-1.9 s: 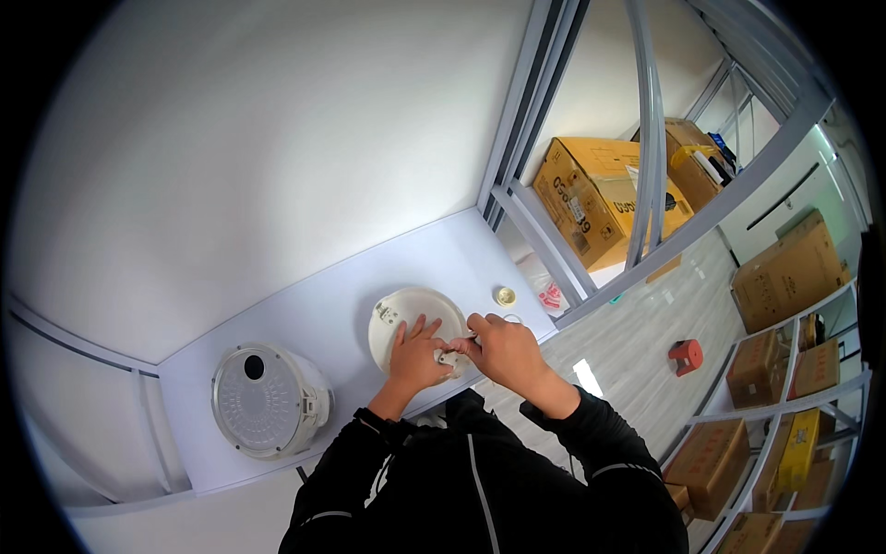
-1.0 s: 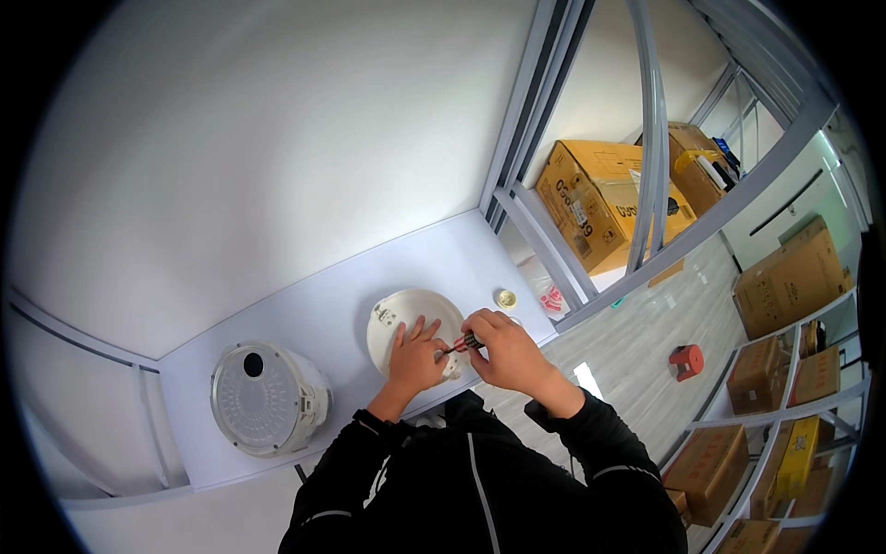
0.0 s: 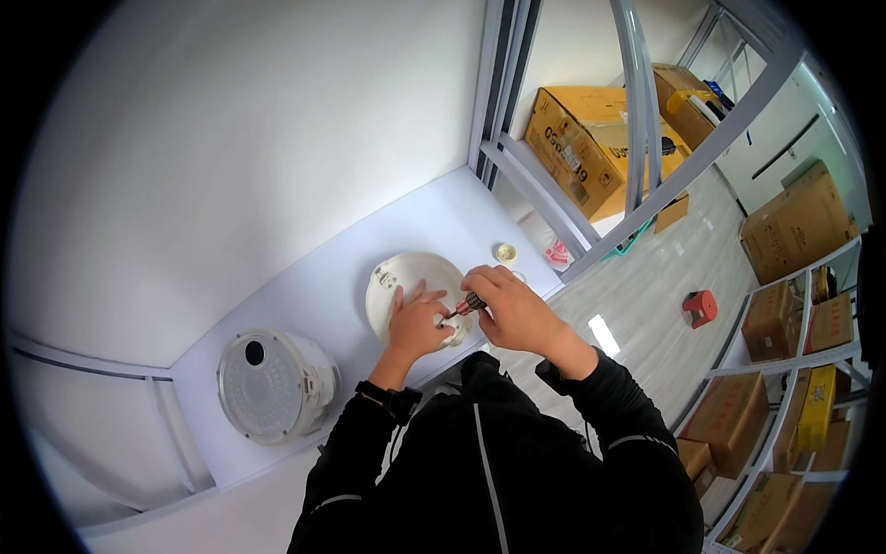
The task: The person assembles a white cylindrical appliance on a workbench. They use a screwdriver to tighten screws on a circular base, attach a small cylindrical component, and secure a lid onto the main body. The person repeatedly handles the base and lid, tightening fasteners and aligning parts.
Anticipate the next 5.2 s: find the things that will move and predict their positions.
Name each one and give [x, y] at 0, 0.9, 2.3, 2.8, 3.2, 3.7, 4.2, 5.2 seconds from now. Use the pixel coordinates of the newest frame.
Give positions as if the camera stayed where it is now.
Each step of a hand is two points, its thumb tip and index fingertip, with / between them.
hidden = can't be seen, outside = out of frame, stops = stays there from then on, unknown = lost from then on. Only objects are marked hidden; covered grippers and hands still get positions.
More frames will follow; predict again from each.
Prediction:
red and black screwdriver: [468, 305] [471, 297] [577, 267] [510, 293] [491, 291] [477, 295] stops
left hand: [450, 330]/[446, 321] [450, 317]/[446, 316] [490, 291]/[481, 280] [461, 346]/[437, 318] [471, 339]/[448, 305] stops
right hand: [469, 312]/[469, 286] [468, 302]/[473, 285] [584, 274]/[591, 253] [516, 300]/[513, 278] [494, 298]/[493, 279] [479, 301]/[483, 284] [476, 303]/[482, 285] [487, 308]/[485, 284]

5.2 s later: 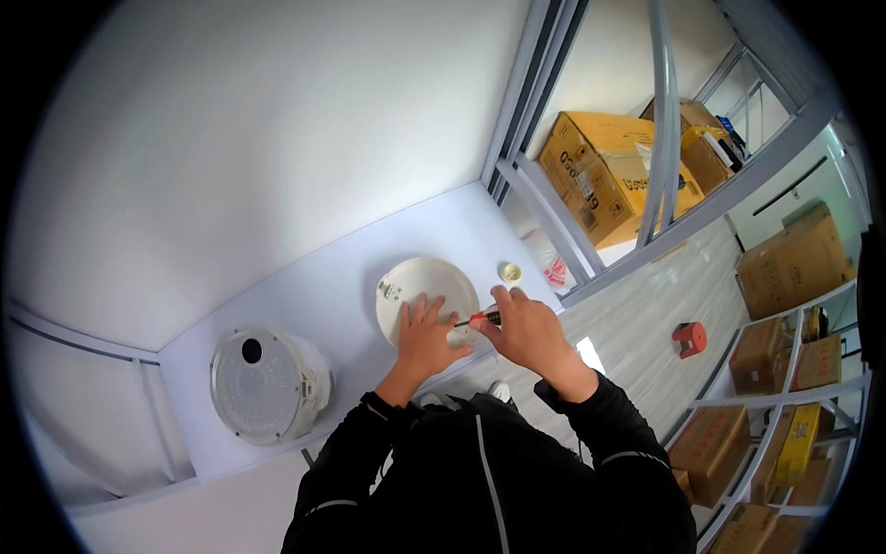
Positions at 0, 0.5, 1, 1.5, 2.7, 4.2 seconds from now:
left hand: [469, 350]/[455, 317] [459, 345]/[455, 317] [447, 332]/[453, 316] stops
right hand: [491, 326]/[492, 303] [483, 323]/[484, 304] [473, 321]/[479, 298] [481, 327]/[480, 301] [477, 323]/[478, 297] [467, 313]/[472, 289]

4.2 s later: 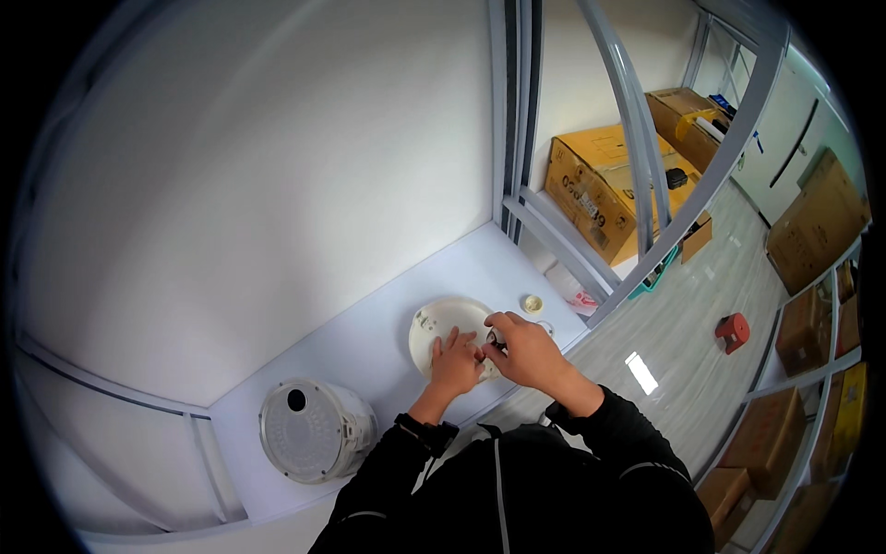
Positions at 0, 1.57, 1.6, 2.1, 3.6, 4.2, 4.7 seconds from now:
red and black screwdriver: [493, 342] [590, 302] [592, 301] [580, 304] [510, 322] [502, 332] [501, 333]
round white appliance lid: [454, 338] [490, 330] [490, 330] [490, 330] [460, 332] stops
left hand: [479, 367]/[478, 361] [533, 338]/[533, 335] [532, 338]/[533, 334] [495, 340]/[471, 323] [502, 359]/[481, 347] [504, 366]/[482, 351] [500, 371]/[483, 354]
right hand: [489, 348]/[491, 325] [590, 310]/[595, 286] [591, 310]/[596, 286] [581, 313]/[586, 287] [512, 329]/[511, 307] [506, 335]/[500, 313] [510, 336]/[501, 316]

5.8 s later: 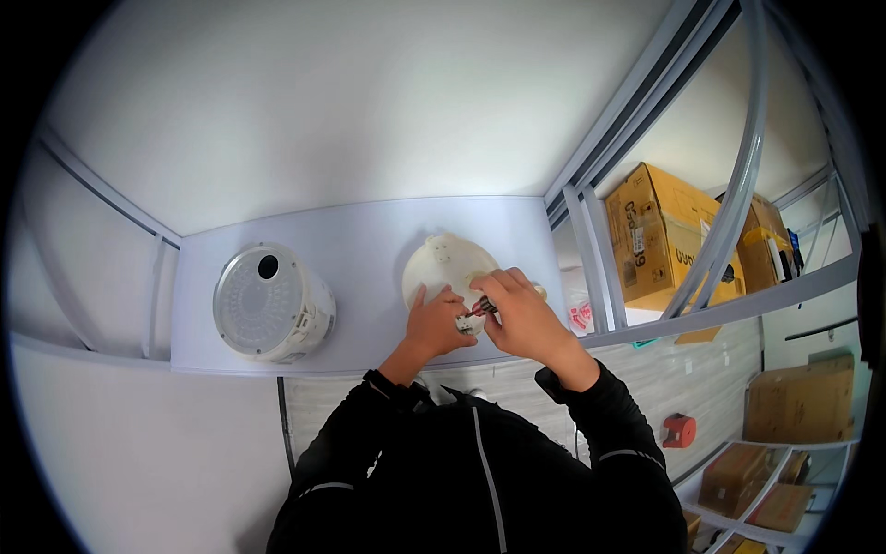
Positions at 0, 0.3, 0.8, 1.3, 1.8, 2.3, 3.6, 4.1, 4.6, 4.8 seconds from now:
left hand: [472, 344]/[466, 318] [470, 346]/[465, 318] [463, 327]/[463, 317] [458, 321]/[462, 317] [460, 321]/[459, 318] [463, 324]/[460, 317] [458, 322]/[453, 313] [459, 324]/[451, 309] [461, 327]/[458, 311] [461, 319]/[457, 303]
right hand: [475, 310]/[479, 283] [483, 308]/[486, 289] [481, 306]/[488, 283] [493, 305]/[500, 288] [475, 314]/[488, 289] [489, 313]/[490, 292] [484, 318]/[477, 293] [470, 313]/[474, 285] [478, 313]/[483, 291] [466, 317]/[472, 292]

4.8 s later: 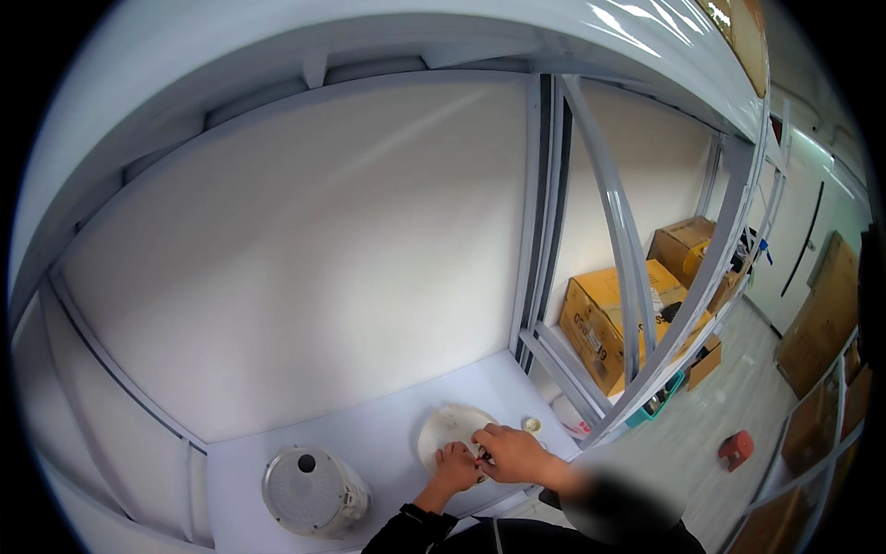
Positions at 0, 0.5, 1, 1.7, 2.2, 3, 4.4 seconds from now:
red and black screwdriver: [485, 454] [492, 447] [496, 443] [516, 428] [560, 425] [586, 429] [506, 449]
round white appliance lid: [458, 442] [459, 445] [463, 445] [463, 447] [471, 444] [502, 442] [475, 439]
left hand: [481, 470]/[474, 459] [479, 471]/[474, 466] [477, 466]/[478, 462] [478, 469]/[471, 465] [468, 468]/[462, 464] [531, 450]/[527, 450] [481, 486]/[469, 472]
right hand: [481, 461]/[478, 441] [487, 454]/[488, 430] [488, 444]/[497, 420] [510, 430]/[521, 413] [551, 430]/[561, 411] [585, 435]/[590, 414] [504, 454]/[506, 435]

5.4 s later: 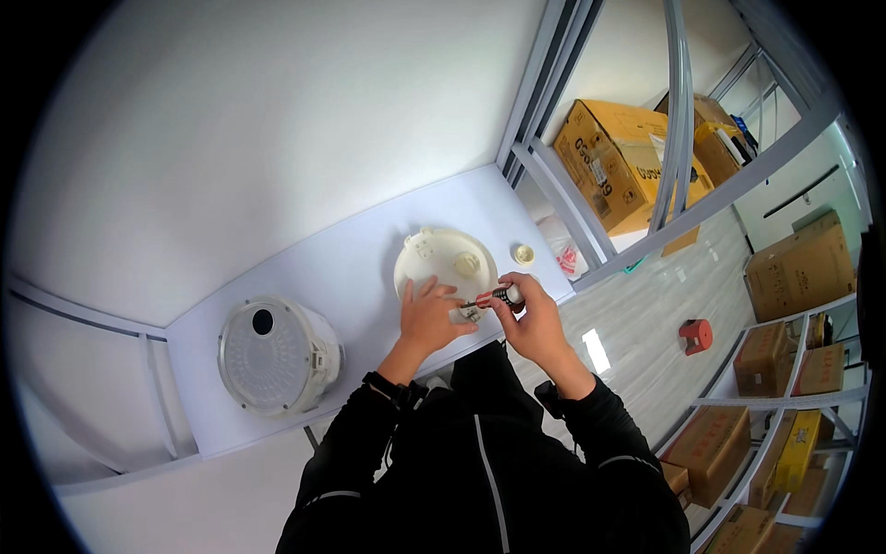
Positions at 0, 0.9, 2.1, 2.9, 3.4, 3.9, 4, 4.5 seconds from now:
round white appliance lid: [444, 274] [441, 271] [441, 271] [449, 272] [457, 277] stops
left hand: [476, 331]/[462, 306] [476, 331]/[462, 307] [479, 329]/[465, 306] [463, 313]/[464, 306] [458, 310]/[459, 299] [458, 307]/[459, 297] stops
right hand: [494, 301]/[504, 279] [491, 315]/[491, 295] [472, 298]/[476, 275] [483, 302]/[488, 281] [479, 307]/[480, 286] [491, 302]/[491, 281] [493, 300]/[490, 280] [477, 291]/[476, 263]

